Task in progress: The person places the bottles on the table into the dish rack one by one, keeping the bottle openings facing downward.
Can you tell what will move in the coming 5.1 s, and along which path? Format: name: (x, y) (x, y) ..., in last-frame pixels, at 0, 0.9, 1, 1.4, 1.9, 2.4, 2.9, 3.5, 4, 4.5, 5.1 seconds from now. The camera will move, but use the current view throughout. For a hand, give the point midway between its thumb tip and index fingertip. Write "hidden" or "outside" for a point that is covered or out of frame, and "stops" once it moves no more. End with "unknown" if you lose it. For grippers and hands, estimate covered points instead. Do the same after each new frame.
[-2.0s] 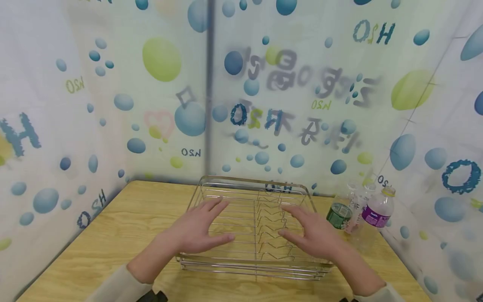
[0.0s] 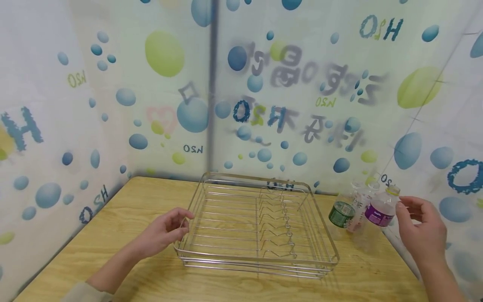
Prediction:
clear bottle with purple label: (378, 217) (378, 216) (378, 217) (379, 217) (380, 212) (366, 203) (343, 196) (311, 189) (287, 192) (273, 196) (261, 202)
right hand: (399, 201) (379, 210) (378, 211) (376, 214) (377, 209) (362, 203) (339, 196) (307, 191) (283, 194) (269, 200) (261, 205)

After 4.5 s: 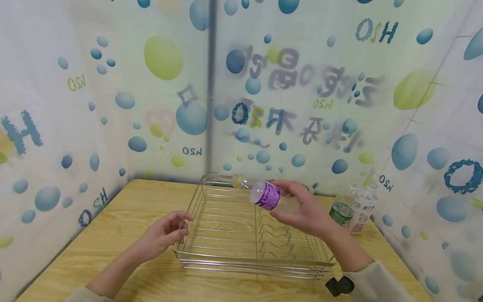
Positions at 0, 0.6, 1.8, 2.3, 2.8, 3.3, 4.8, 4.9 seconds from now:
clear bottle with purple label: (271, 197) (260, 203) (257, 210) (254, 214) (252, 218) (246, 218) (245, 205) (245, 204)
left hand: (185, 226) (186, 224) (197, 209) (229, 211) (240, 219) (234, 218) (238, 208) (237, 207)
right hand: (268, 201) (259, 206) (257, 212) (255, 216) (252, 219) (259, 219) (268, 178) (267, 177)

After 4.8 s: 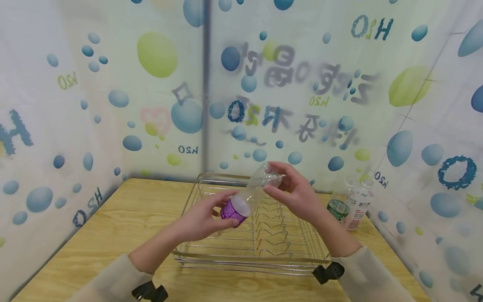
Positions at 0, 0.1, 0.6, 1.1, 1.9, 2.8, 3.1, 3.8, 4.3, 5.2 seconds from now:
clear bottle with purple label: (241, 204) (241, 203) (241, 198) (240, 197) (240, 195) (243, 194) (243, 193) (237, 176) (222, 161) (213, 169)
left hand: (234, 207) (233, 206) (235, 202) (235, 200) (232, 198) (180, 208) (177, 225) (179, 231) stops
right hand: (264, 177) (263, 175) (248, 186) (242, 189) (238, 191) (241, 190) (240, 189) (233, 174) (219, 158) (210, 165)

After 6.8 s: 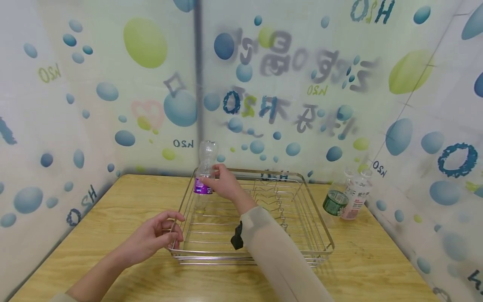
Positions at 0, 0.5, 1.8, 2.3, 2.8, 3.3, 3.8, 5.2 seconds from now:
right hand: (203, 173) (203, 176) (205, 177) (205, 176) (209, 163) (224, 146) (263, 162) (375, 184)

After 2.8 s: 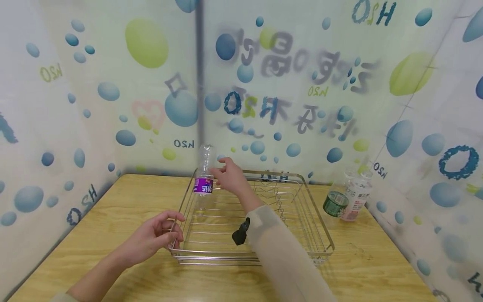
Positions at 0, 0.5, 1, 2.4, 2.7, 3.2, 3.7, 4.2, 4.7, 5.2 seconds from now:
bottle with white and pink label: (358, 197) (358, 197) (358, 197) (358, 197) (358, 197) (359, 197) (359, 196) (361, 197) (372, 198) (381, 197)
right hand: (210, 163) (225, 147) (263, 162) (376, 185) (371, 190) (364, 189) (361, 185) (363, 186) (376, 187) (388, 182)

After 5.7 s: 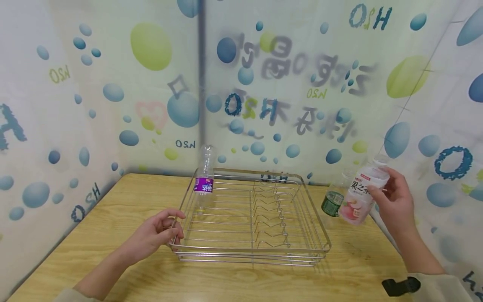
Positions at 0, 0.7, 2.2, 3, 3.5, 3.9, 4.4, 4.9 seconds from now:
bottle with white and pink label: (364, 193) (328, 189) (278, 192) (264, 200) (257, 206) (251, 206) (246, 199) (246, 200)
left hand: (178, 224) (179, 224) (176, 219) (226, 197) (238, 199) (234, 203) (220, 201) (222, 206)
right hand: (372, 175) (333, 173) (274, 179) (259, 192) (249, 201) (250, 204) (264, 200) (267, 195)

